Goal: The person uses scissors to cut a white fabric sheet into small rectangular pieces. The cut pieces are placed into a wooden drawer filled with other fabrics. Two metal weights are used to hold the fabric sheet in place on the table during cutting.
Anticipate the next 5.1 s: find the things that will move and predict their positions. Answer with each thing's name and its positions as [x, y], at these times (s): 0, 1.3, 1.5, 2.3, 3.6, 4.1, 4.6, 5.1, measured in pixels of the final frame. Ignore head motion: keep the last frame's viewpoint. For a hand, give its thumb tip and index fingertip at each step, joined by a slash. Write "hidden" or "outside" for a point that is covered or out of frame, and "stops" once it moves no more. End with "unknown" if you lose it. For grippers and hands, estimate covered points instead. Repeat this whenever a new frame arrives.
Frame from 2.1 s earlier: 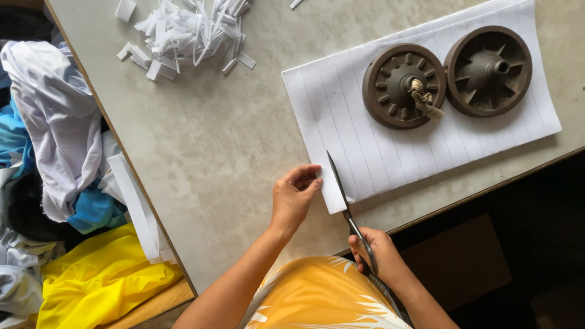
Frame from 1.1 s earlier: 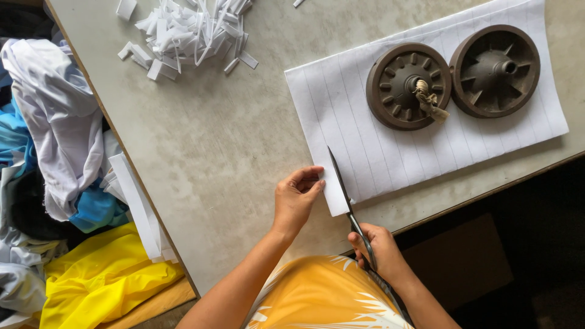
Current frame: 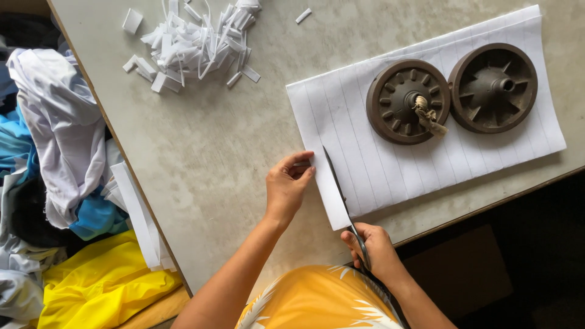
large black scissors: [346, 210] [340, 185] [339, 184] [334, 167] [328, 140] [293, 140] [269, 131] [272, 120]
long white fabric strip: [317, 157] [316, 157] [316, 157] [317, 158] [315, 163] [134, 181] [105, 180] [125, 165]
left hand: [312, 169]/[312, 155] [309, 148]/[308, 131] [308, 148]/[308, 131] [309, 146]/[305, 123] [296, 123]/[296, 99] [150, 144]/[196, 104] [131, 141]/[180, 99] [149, 127]/[190, 92]
right hand: [340, 231]/[356, 247] [334, 206]/[350, 223] [333, 204]/[350, 222] [325, 186]/[341, 208] [322, 165]/[338, 184] [317, 182]/[332, 177] [285, 169]/[309, 167] [285, 152]/[306, 157]

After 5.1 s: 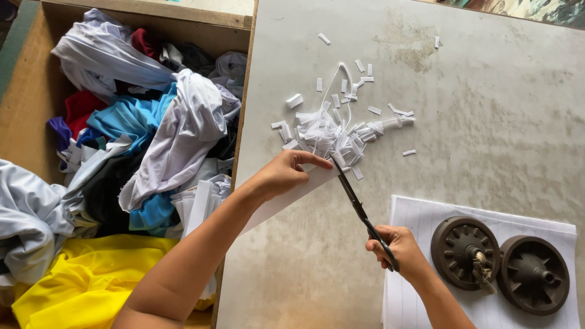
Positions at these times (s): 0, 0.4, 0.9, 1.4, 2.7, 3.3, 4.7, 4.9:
large black scissors: [361, 212] [383, 168] [529, 159] outside [360, 295] outside outside outside
long white fabric strip: [279, 203] [295, 242] [377, 261] [409, 235] [199, 239] [204, 240] stops
left hand: [294, 181]/[333, 171] [325, 218]/[341, 204] [297, 308]/[321, 309] [286, 289]/[337, 283] [179, 294]/[198, 268] [310, 130]/[318, 115] [394, 322]/[396, 313] [394, 323]/[396, 312]
right hand: [362, 241]/[377, 253] [354, 211]/[361, 209] [470, 206]/[479, 202] outside outside outside outside outside

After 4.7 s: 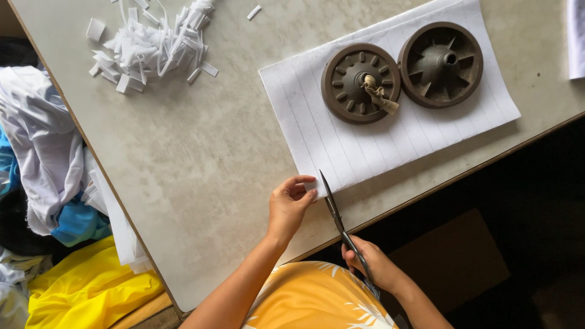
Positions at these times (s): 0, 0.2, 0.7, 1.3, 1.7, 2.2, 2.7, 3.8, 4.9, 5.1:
large black scissors: [339, 224] [338, 224] [338, 223] [339, 222] [336, 218] [334, 210] [331, 202] [322, 175] [315, 159] [316, 159]
left hand: [316, 191]/[315, 181] [316, 191]/[315, 181] [316, 193]/[312, 182] [315, 192]/[311, 179] [315, 193]/[311, 180] [315, 193]/[313, 181] [315, 193]/[313, 181] [302, 166]/[302, 156] [296, 148]/[294, 136] [284, 122]/[283, 109]
right hand: [341, 249]/[346, 258] [344, 253]/[347, 258] [345, 253]/[347, 259] [339, 250]/[348, 263] [336, 245]/[347, 259] [330, 234]/[344, 249] [324, 219]/[339, 233] [316, 195]/[329, 212] [308, 178]/[331, 194] [311, 178]/[331, 195]

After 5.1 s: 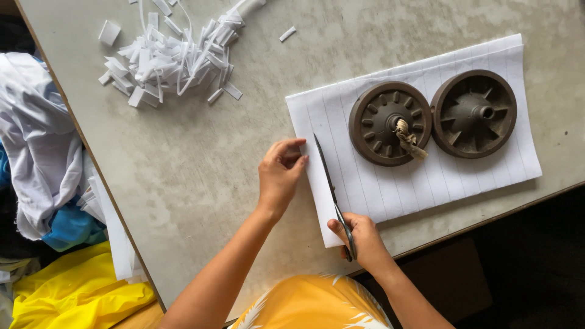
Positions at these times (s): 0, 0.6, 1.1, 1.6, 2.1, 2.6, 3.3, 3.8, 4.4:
large black scissors: [334, 197] [328, 173] [327, 168] [321, 152] [313, 168] [238, 146] [258, 129] [259, 128] [214, 15]
long white fabric strip: [314, 172] [314, 172] [314, 172] [308, 170] [139, 208] outside [45, 172] [62, 180] [120, 295]
left hand: [306, 158]/[307, 144] [306, 159]/[305, 140] [295, 127]/[295, 106] [293, 124]/[293, 103] [195, 142]/[221, 119] [95, 152]/[141, 120] [131, 118]/[166, 93] [140, 123]/[173, 96] [175, 265]/[182, 264]
right hand: [328, 219]/[345, 237] [318, 195]/[333, 216] [318, 188]/[334, 210] [311, 170]/[327, 191] [336, 211]/[345, 205] [260, 192]/[290, 183] [268, 165]/[292, 167] [275, 166]/[291, 168] [232, 115]/[229, 95]

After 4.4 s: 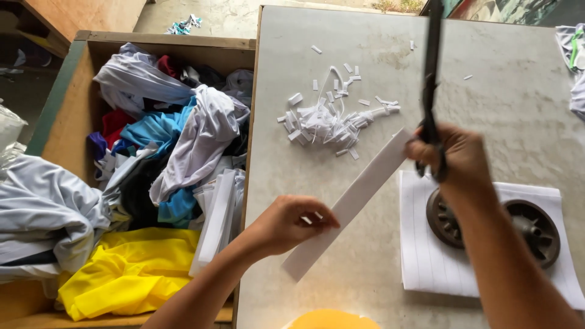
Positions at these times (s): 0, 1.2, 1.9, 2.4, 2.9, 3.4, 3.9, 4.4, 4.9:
large black scissors: [430, 105] [375, 256] [359, 247] [366, 269] [402, 296] outside [502, 210] [525, 186] [432, 202]
round finned metal weight with hollow hub: [530, 233] [530, 233] [530, 233] [530, 233] [530, 233] [530, 233] [517, 227] [525, 208] [533, 208]
long white fabric strip: [348, 205] [376, 150] [279, 113] [213, 222] [242, 221] stops
left hand: [324, 228]/[336, 226] [310, 220]/[342, 205] [255, 205]/[264, 176] [191, 265]/[204, 247] [301, 103]/[303, 93] [387, 250]/[380, 231] [401, 272]/[407, 223] [389, 271]/[415, 224] [397, 272]/[403, 223]
right hand: [409, 149]/[411, 139] [404, 307]/[406, 299] [379, 280]/[397, 285] [377, 301]/[400, 306] outside outside [494, 237]/[522, 234] [535, 215]/[545, 209] [453, 213]/[455, 208]

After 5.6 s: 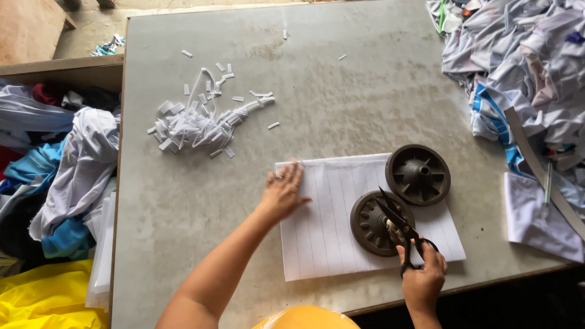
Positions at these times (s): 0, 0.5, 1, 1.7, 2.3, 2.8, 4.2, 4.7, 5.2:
large black scissors: [406, 229] [401, 269] outside [308, 311] [303, 308] [302, 309] [302, 308] [304, 309] [301, 296]
left hand: [311, 199]/[300, 165] [328, 205]/[325, 176] [263, 238]/[259, 227] [289, 267]/[275, 238] [292, 276]/[294, 266] [291, 277]/[293, 265] [290, 276]/[292, 264] [284, 260]/[286, 250] [284, 260]/[286, 250]
right hand: [399, 249]/[416, 240] [390, 292]/[409, 285] outside outside outside outside outside outside [295, 323]/outside

